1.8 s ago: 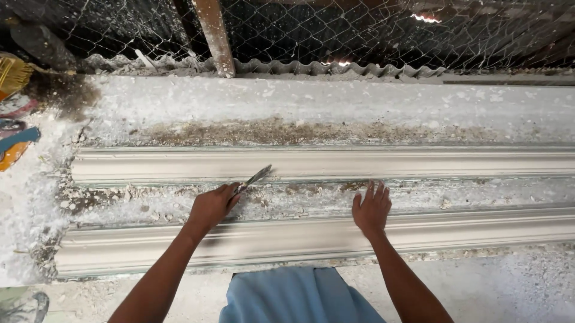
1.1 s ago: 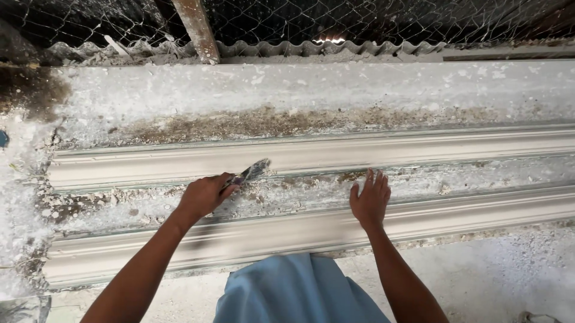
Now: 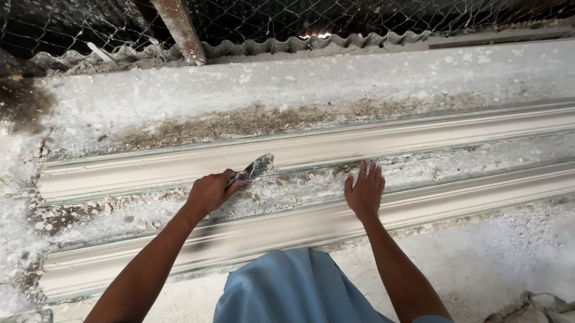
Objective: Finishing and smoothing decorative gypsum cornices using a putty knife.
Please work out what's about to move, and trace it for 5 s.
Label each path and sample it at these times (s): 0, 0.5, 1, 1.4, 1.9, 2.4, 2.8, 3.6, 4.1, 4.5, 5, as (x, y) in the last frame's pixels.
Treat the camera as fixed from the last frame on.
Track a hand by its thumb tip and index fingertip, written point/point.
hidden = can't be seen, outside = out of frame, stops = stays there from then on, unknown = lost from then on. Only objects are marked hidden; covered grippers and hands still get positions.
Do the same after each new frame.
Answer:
metal putty knife: (249, 171) (249, 172) (252, 172) (261, 171) (282, 168) (291, 167) (293, 167) (306, 164) (302, 164) (310, 164) (325, 160)
left hand: (238, 183)/(232, 179) (236, 183)/(229, 180) (241, 184)/(234, 180) (250, 183)/(243, 180) (269, 181)/(260, 180) (280, 178)/(271, 177) (284, 178)/(274, 176) (296, 175)/(286, 176) (294, 175)/(283, 178) (301, 175)/(290, 177) (316, 173)/(304, 174)

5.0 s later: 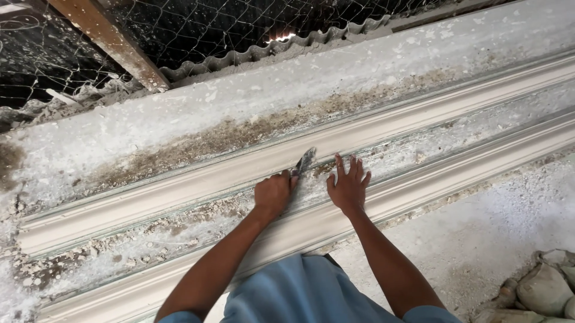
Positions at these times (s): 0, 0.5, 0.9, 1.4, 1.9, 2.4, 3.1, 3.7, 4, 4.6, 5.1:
metal putty knife: (301, 165) (303, 165) (301, 164) (303, 164) (322, 159) (340, 154) (350, 150) (348, 149) (346, 150) (360, 145) (358, 147)
left hand: (294, 179)/(284, 182) (293, 180)/(284, 183) (294, 179)/(284, 181) (297, 178)/(286, 181) (312, 173)/(301, 176) (333, 168)/(320, 169) (346, 165)/(332, 164) (347, 163)/(333, 163) (343, 164)/(330, 163) (354, 159)/(342, 158) (352, 163)/(340, 162)
right hand: (332, 176)/(337, 155) (331, 176)/(337, 156) (331, 176)/(336, 156) (332, 175)/(337, 155) (336, 175)/(343, 153) (372, 171)/(372, 152) (435, 137)/(441, 119) stops

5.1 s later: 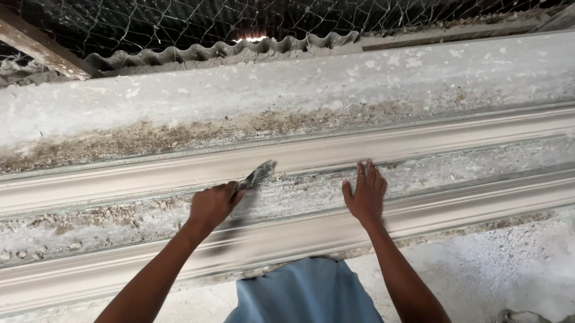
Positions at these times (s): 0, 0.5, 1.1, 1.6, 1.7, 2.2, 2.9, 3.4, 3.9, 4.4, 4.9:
metal putty knife: (255, 178) (259, 177) (270, 175) (271, 173) (284, 173) (283, 171) (300, 170) (309, 171) (302, 184) (287, 213) (292, 209)
left hand: (238, 194)/(233, 189) (246, 193)/(239, 188) (257, 190)/(249, 185) (260, 190)/(252, 186) (269, 188)/(260, 184) (268, 188)/(260, 183) (287, 186)/(276, 184) (297, 185)/(286, 184) (290, 203)/(283, 194) (275, 231)/(272, 220) (280, 229)/(276, 218)
right hand: (344, 183)/(358, 163) (346, 181)/(358, 163) (347, 181)/(357, 163) (347, 181)/(357, 164) (348, 181)/(358, 163) (348, 180)/(359, 163) (348, 180)/(358, 162) (350, 182)/(360, 164) (350, 181)/(359, 164) (349, 198)/(360, 180) (348, 220)/(347, 207)

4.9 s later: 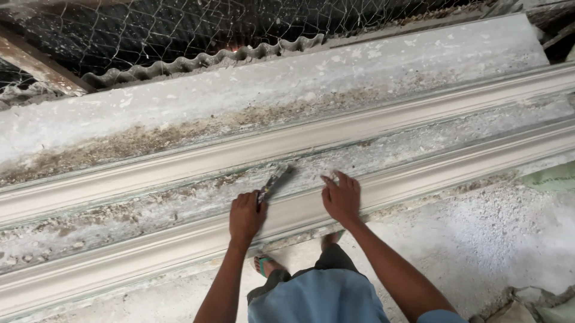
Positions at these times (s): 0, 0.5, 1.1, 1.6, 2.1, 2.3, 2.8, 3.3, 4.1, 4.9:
metal putty knife: (271, 184) (265, 190) (264, 179) (270, 179) (293, 160) (291, 160) (295, 162) (304, 157) (330, 149) (325, 152)
left hand: (262, 203)/(258, 193) (262, 207)/(255, 197) (265, 198)/(257, 189) (272, 198)/(263, 188) (285, 173)/(280, 168) (282, 172)/(279, 168) (287, 176)/(281, 172) (298, 173)/(290, 169) (322, 165)/(314, 163) (318, 167)/(310, 164)
right hand: (325, 188)/(323, 177) (366, 174)/(366, 166) (369, 166)/(374, 174) (375, 144)/(374, 132) (382, 154)/(385, 135) (383, 153)/(385, 135) (391, 151)/(393, 133) stops

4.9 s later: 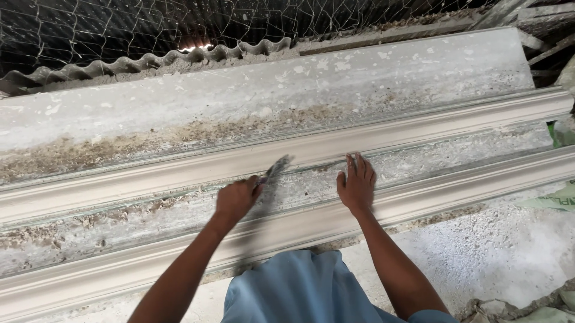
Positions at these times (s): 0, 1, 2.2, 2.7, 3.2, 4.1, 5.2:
metal putty knife: (272, 171) (276, 170) (297, 167) (294, 166) (297, 168) (301, 168) (327, 164)
left hand: (261, 188)/(256, 183) (266, 186)/(258, 183) (287, 183)/(278, 181) (284, 184)/(275, 180) (287, 183)/(278, 181) (294, 183)/(283, 180) (320, 178)/(308, 178)

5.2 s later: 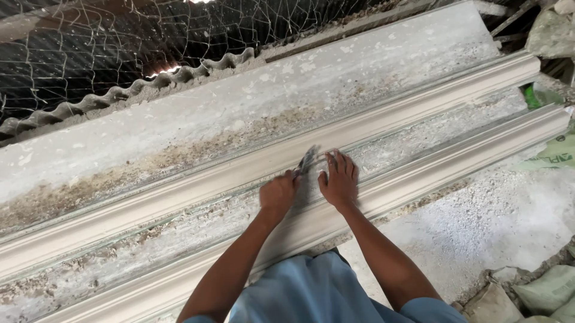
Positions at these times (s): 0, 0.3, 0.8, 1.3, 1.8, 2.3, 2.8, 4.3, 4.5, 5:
metal putty knife: (303, 164) (297, 168) (317, 162) (348, 157) (364, 156) (349, 167) (346, 168) (362, 146) (376, 142) (387, 137)
left hand: (298, 179)/(288, 181) (292, 186)/(282, 187) (312, 180)/(300, 178) (343, 174)/(332, 175) (357, 179)/(351, 168) (346, 186)/(340, 176) (344, 189)/(340, 176) (357, 165)/(354, 156) (369, 161)/(367, 152) (381, 155)/(378, 146)
right hand: (322, 172)/(327, 152) (323, 174)/(333, 151) (355, 177)/(361, 151) (423, 142)/(423, 122) stops

